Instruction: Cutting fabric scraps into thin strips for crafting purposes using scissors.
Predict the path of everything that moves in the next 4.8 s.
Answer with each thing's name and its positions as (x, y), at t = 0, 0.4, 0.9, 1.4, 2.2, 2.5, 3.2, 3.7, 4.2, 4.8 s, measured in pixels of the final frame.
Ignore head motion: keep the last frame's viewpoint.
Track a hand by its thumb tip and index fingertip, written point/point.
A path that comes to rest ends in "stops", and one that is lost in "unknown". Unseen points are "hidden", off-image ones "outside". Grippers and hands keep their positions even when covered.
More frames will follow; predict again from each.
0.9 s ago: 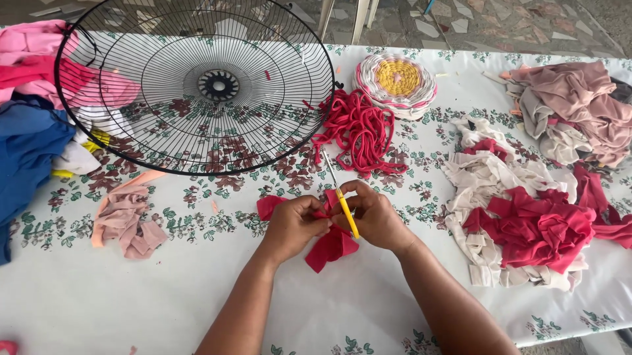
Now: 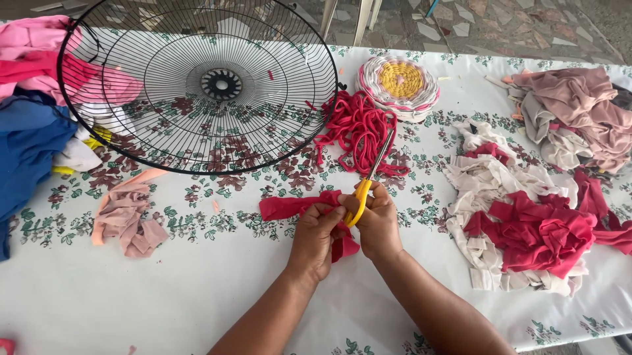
yellow-handled scissors: (368, 182) (365, 188) (365, 217) (356, 219) (358, 218) (359, 219) (371, 194) (361, 193) stops
left hand: (344, 208)/(335, 209) (331, 204)/(319, 208) (324, 201)/(312, 202) (329, 204)/(315, 204) (326, 204)/(313, 204) (326, 203)/(313, 204) (327, 203)/(316, 203) (334, 210)/(323, 208) (337, 214)/(327, 210) (335, 206)/(324, 207)
right hand: (342, 201)/(357, 187) (336, 200)/(352, 189) (364, 242)/(355, 219) (358, 247)/(348, 224) (357, 244)/(350, 225) (358, 245)/(351, 225) (383, 216)/(376, 189) (374, 197)/(363, 185) (346, 219)/(339, 207) (344, 209)/(342, 207)

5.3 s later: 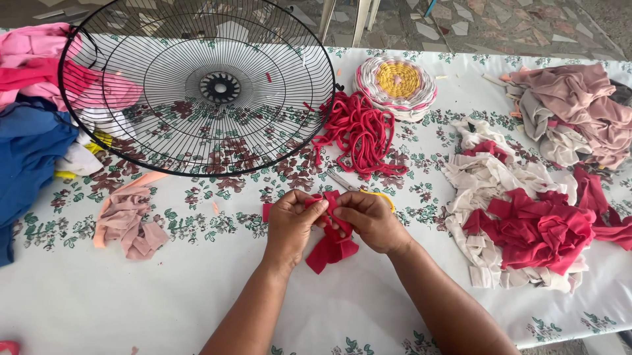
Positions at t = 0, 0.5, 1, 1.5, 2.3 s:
right hand: (337, 212)/(332, 209) (336, 211)/(333, 207) (340, 204)/(335, 208) (335, 204)/(329, 204) (346, 202)/(342, 202)

